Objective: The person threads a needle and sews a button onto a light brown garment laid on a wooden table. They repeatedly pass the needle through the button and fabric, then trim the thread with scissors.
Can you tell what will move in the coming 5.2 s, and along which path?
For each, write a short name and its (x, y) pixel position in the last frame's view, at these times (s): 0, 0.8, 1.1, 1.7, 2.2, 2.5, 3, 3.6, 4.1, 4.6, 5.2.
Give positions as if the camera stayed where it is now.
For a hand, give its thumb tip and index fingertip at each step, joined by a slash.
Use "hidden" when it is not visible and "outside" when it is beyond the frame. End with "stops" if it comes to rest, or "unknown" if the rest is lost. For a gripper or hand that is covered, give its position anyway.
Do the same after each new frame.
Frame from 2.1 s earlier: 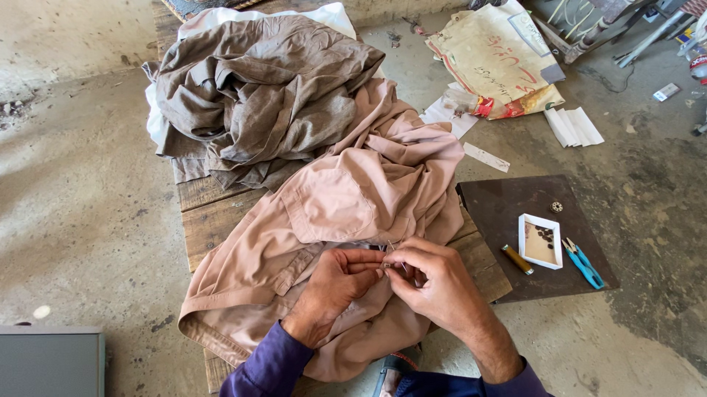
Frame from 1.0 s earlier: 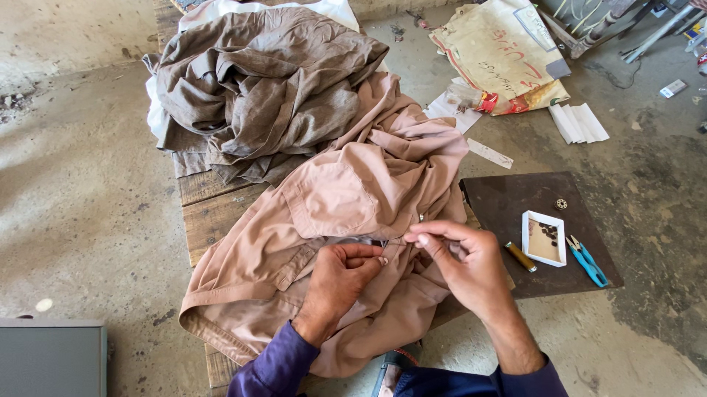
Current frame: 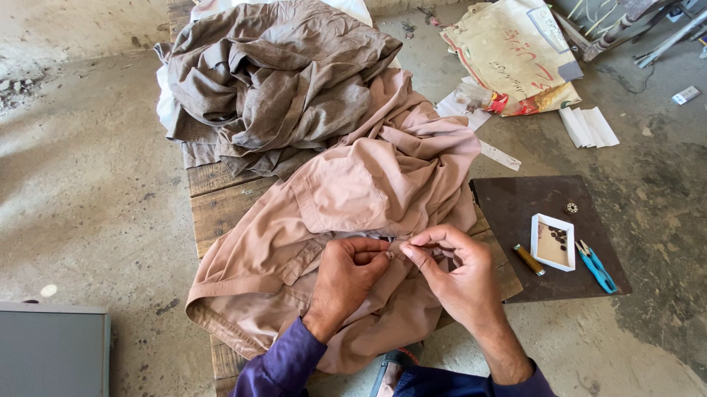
threaded sewing needle: (399, 245) (389, 252) (383, 254) (384, 254) (387, 253) (382, 253) (368, 256) (369, 255) (382, 261) (390, 247) (394, 247)
left hand: (388, 257)/(390, 251) (384, 254)/(386, 248) (379, 254)/(385, 248) (379, 255)/(384, 248) (382, 260)/(383, 248) (380, 257)/(383, 245) (378, 258)/(379, 244) (378, 258)/(381, 243) (381, 262)/(388, 250) (391, 280)/(400, 263) (392, 288)/(398, 258)
right hand: (408, 252)/(411, 244) (399, 257)/(403, 250) (392, 261)/(395, 254) (393, 260)/(396, 253) (393, 257)/(401, 253) (392, 259)/(399, 256) (386, 259)/(394, 259) (388, 260)/(390, 257) (389, 271)/(390, 262) (397, 254)/(390, 247) (396, 245)/(396, 244)

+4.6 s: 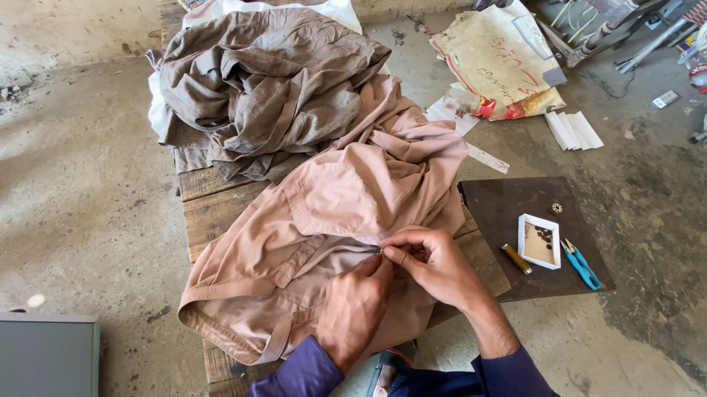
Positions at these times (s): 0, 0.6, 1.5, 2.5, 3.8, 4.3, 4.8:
threaded sewing needle: (380, 249) (384, 249) (382, 254) (565, 80) (400, 14) (350, 88) (313, 142)
left hand: (382, 282)/(390, 265) (383, 289)/(388, 260) (386, 293)/(392, 266) (386, 284)/(387, 253) (397, 295)/(398, 283) (405, 292)/(398, 290) (404, 302)/(421, 267)
right hand: (387, 256)/(380, 249) (385, 247)/(386, 246) (384, 251)/(393, 250) (592, 70)/(587, 71) outside unknown

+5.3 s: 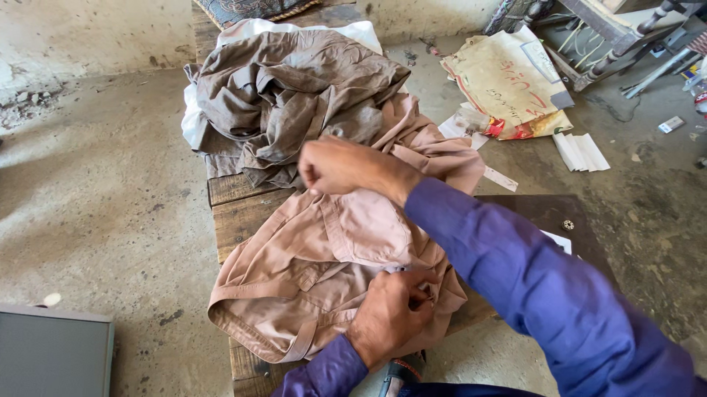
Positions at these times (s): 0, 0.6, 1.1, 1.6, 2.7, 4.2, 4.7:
threaded sewing needle: (312, 191) (374, 185) (385, 213) (414, 264) (417, 267) (410, 248) (420, 230)
small brown button: hidden (430, 292) (428, 289) (413, 282) (415, 285) (416, 290) (419, 290)
left hand: (427, 306)/(435, 277) (426, 297)/(434, 278) (425, 296)/(426, 272) (409, 282)/(402, 268) (412, 287)/(406, 279) (417, 297)/(415, 287) (421, 299)/(419, 289)
right hand: (319, 187)/(317, 190) (380, 194)/(375, 189) (398, 224)/(391, 211) (426, 277)/(417, 259) (419, 268)/(417, 267) (412, 249)/(414, 242) (423, 231)/(423, 223)

